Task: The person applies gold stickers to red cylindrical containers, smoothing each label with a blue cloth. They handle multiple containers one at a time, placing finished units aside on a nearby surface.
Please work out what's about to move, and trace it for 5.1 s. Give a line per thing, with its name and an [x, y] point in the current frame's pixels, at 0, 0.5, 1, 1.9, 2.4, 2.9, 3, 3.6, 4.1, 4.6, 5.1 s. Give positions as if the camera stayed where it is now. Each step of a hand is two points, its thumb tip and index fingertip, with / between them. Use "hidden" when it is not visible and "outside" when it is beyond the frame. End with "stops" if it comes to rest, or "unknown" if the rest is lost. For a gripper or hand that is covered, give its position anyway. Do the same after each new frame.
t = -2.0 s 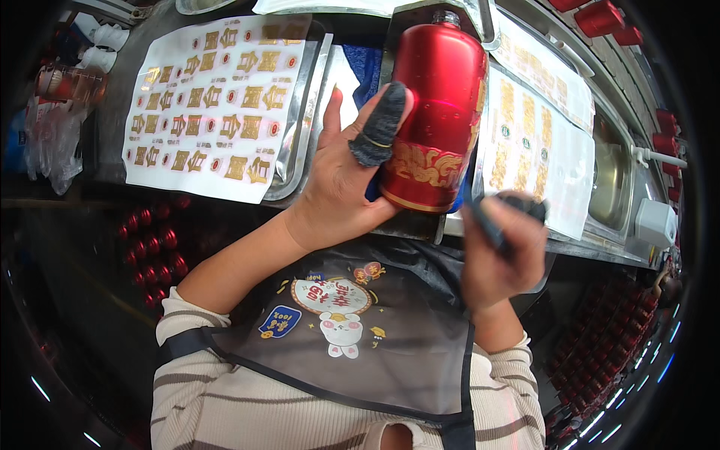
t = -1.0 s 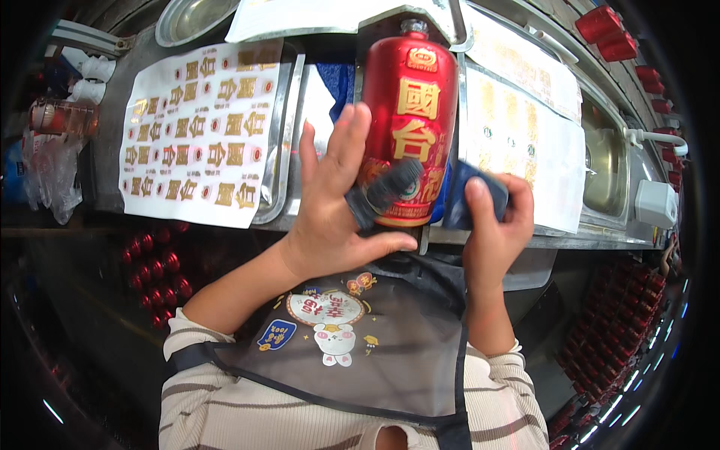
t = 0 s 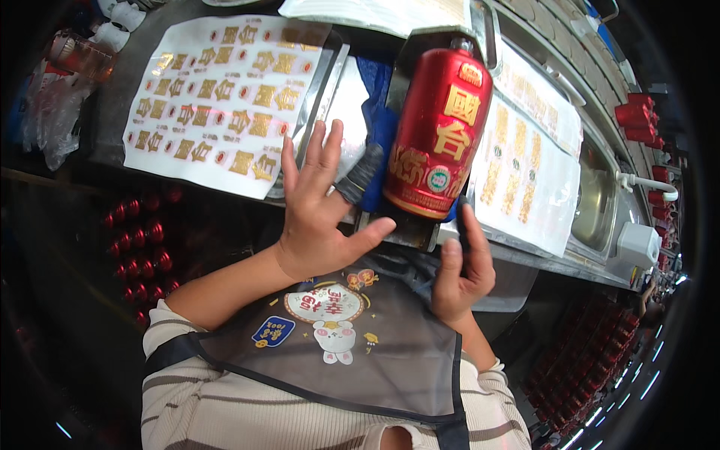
red bottle with gold labels: [439, 129] [443, 133] [164, 246] [178, 184] hidden hidden hidden hidden hidden hidden hidden
dark blue scraper card: hidden hidden hidden hidden hidden hidden hidden hidden [508, 23] outside [559, 23]
left hand: [377, 210]/[361, 172] [468, 30]/[447, 39] [129, 218]/[125, 208] [209, 167]/[200, 168] [137, 181]/[133, 181] outside outside unknown
right hand: [449, 239]/[465, 209] [412, 194]/[484, 123] [321, 244]/[276, 164] [406, 218]/[419, 148] [422, 202]/[437, 138] [458, 161]/[476, 120] [469, 159]/[485, 122] [425, 164]/[428, 119] outside outside outside

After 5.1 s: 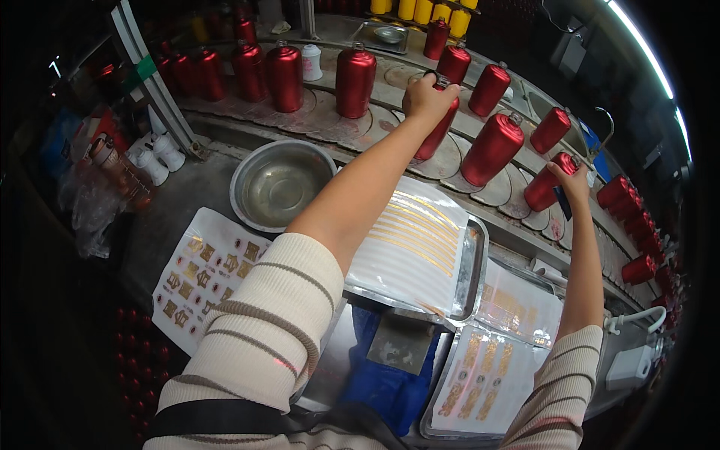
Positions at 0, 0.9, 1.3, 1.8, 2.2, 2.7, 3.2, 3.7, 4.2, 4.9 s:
plain red bottle: [549, 183] [611, 363] [611, 363] [611, 363] hidden hidden hidden hidden hidden hidden
plain red bottle: [434, 124] [393, 371] [409, 422] [419, 395] [416, 402] [406, 422] stops
left hand: [458, 90]/[439, 90] [398, 286]/[430, 305] [444, 416]/[410, 373] [453, 370]/[423, 331] [463, 366]/[418, 315] [409, 400]/[382, 374] [383, 394]/[352, 369] [372, 404]/[348, 380] [347, 410]/[331, 397] [218, 315]/[212, 310]
right hand: [552, 162]/[577, 163] [371, 446]/[453, 370] outside/[448, 415] [401, 425]/[454, 384] [420, 421]/[460, 375] [474, 369]/[478, 330] [422, 404]/[416, 370] [438, 392]/[442, 364] [458, 359]/[459, 324] [513, 382]/[524, 353]

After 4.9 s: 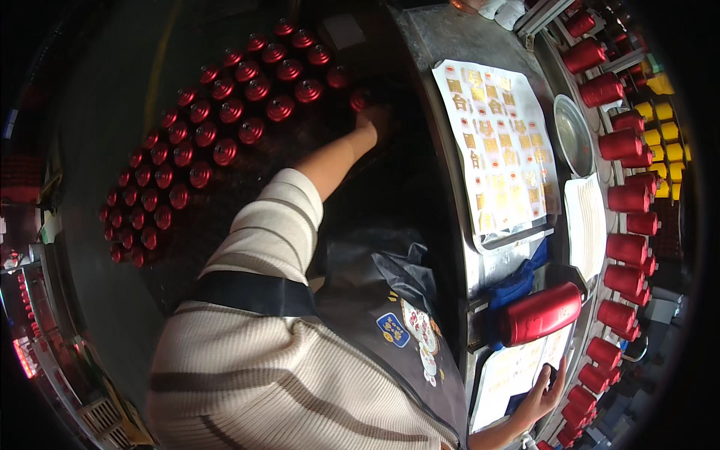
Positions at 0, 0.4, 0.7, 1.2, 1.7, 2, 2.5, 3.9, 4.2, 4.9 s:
red bottle with gold labels: [364, 143] [357, 151] [219, 224] [141, 287] [130, 269] [132, 271] [118, 270] hidden hidden hidden
dark blue scraper card: hidden hidden [469, 294] [479, 275] [492, 277] [492, 274] [490, 281] hidden [422, 424] [434, 411]
plain red bottle: [540, 314] [540, 314] [540, 314] [540, 314] [540, 314] [540, 314] [540, 314] [540, 314] [540, 314] [515, 320]
left hand: [399, 123]/[392, 115] [355, 144]/[345, 138] [222, 217]/[210, 219] [130, 282]/[129, 290] [120, 269]/[117, 277] [120, 266]/[118, 276] [172, 235]/[169, 235] unknown
right hand: [548, 371]/[563, 361] [510, 344]/[518, 313] [467, 256]/[453, 259] [487, 239]/[482, 265] [502, 254]/[495, 270] [499, 262]/[492, 271] [494, 253]/[485, 251] [419, 360]/[421, 363] [443, 399]/[441, 398] [442, 336]/[510, 338]

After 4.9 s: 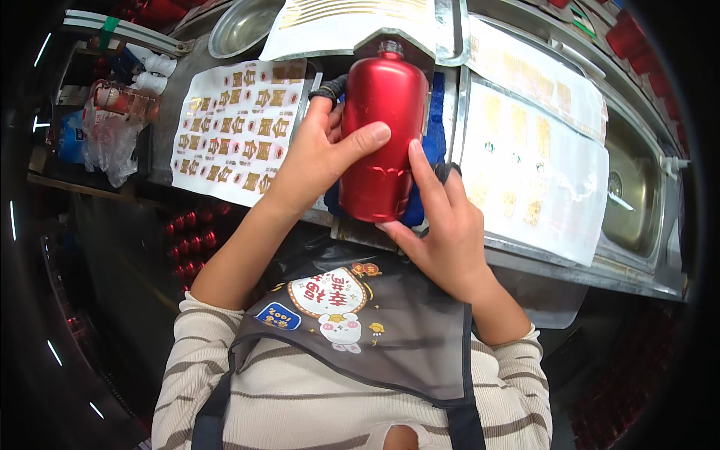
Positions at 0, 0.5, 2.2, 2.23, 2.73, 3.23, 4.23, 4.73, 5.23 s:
dark blue scraper card: [506, 272] [479, 261] [537, 61] [551, 68] [498, 205] [451, 278] [454, 285] [449, 283] [445, 287]
plain red bottle: [381, 137] [400, 141] stops
thin gold sticker strip: hidden hidden outside outside [392, 242] [402, 212] [407, 218] stops
left hand: [387, 128]/[358, 102] [337, 68]/[321, 51] outside outside [353, 233]/[355, 188] [366, 208]/[360, 168] [368, 212]/[364, 167] [353, 206]/[346, 170] [391, 221]/[363, 158]
right hand: [394, 226]/[416, 144] [460, 225]/[486, 163] outside outside/[467, 11] [433, 261]/[446, 260] [436, 224]/[445, 227] stops

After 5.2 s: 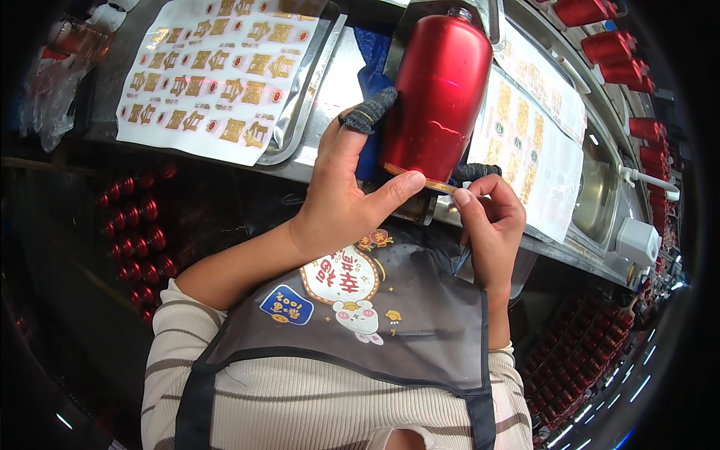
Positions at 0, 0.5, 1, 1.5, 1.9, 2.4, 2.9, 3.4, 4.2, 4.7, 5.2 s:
dark blue scraper card: [461, 256] [459, 255] [454, 251] [450, 248] [454, 251] [458, 252] [463, 253] [460, 253] [460, 254] [460, 259] [462, 251]
thin gold sticker strip: [428, 183] [421, 181] [412, 179] [408, 174] [426, 177] [408, 177] [422, 181] [413, 177] [430, 180] [409, 180] [423, 178]
left hand: [416, 181]/[389, 105] [421, 189]/[393, 104] [383, 168]/[373, 112] [369, 206]/[331, 203] [364, 195]/[397, 172] [384, 179]/[397, 126] [370, 192]/[392, 167] [398, 178]/[409, 122] [378, 191]/[415, 171] [358, 196]/[362, 149] [400, 199]/[400, 187]
right hand: [458, 190]/[465, 199] [453, 192]/[463, 199] [435, 184]/[455, 195] [435, 181]/[451, 188] [444, 186]/[449, 192] [444, 190]/[449, 192] [453, 188]/[453, 191] [444, 191]/[447, 191] [455, 190]/[455, 191] [448, 192]/[450, 196] [453, 188]/[452, 187]

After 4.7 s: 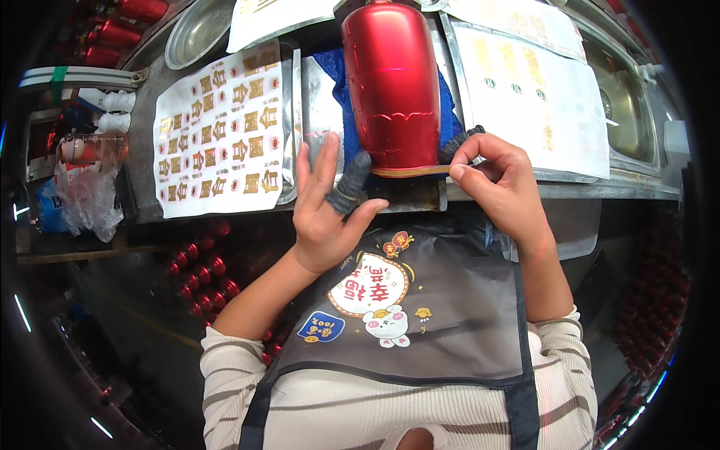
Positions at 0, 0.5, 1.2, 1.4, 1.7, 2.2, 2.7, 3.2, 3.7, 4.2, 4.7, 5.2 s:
dark blue scraper card: [489, 233] [491, 224] [486, 229] [487, 228] [480, 230] [485, 230] [484, 228] [465, 231] [446, 234] hidden hidden hidden
thin gold sticker strip: [412, 172] [426, 165] [422, 171] [415, 168] [412, 169] [425, 170] [414, 173] [420, 168] [386, 170] stops
left hand: [377, 204]/[360, 161] [412, 194]/[405, 182] [382, 191]/[385, 162] [404, 185]/[407, 176] [397, 172]/[390, 127] [385, 196]/[401, 168] [383, 173]/[387, 131] [379, 197]/[365, 164] [380, 186]/[400, 156] [388, 192]/[363, 149] [386, 195]/[384, 165] [389, 182]/[362, 120]
right hand: [454, 169]/[458, 173] [459, 163]/[458, 163] [453, 166]/[457, 167] [454, 164]/[456, 163] [445, 169]/[448, 169] [454, 167]/[455, 166] [457, 168]/[456, 161] [401, 170]/[446, 147] [427, 166]/[440, 149] [394, 177]/[437, 135] [416, 164]/[435, 138] [421, 210]/[409, 203]

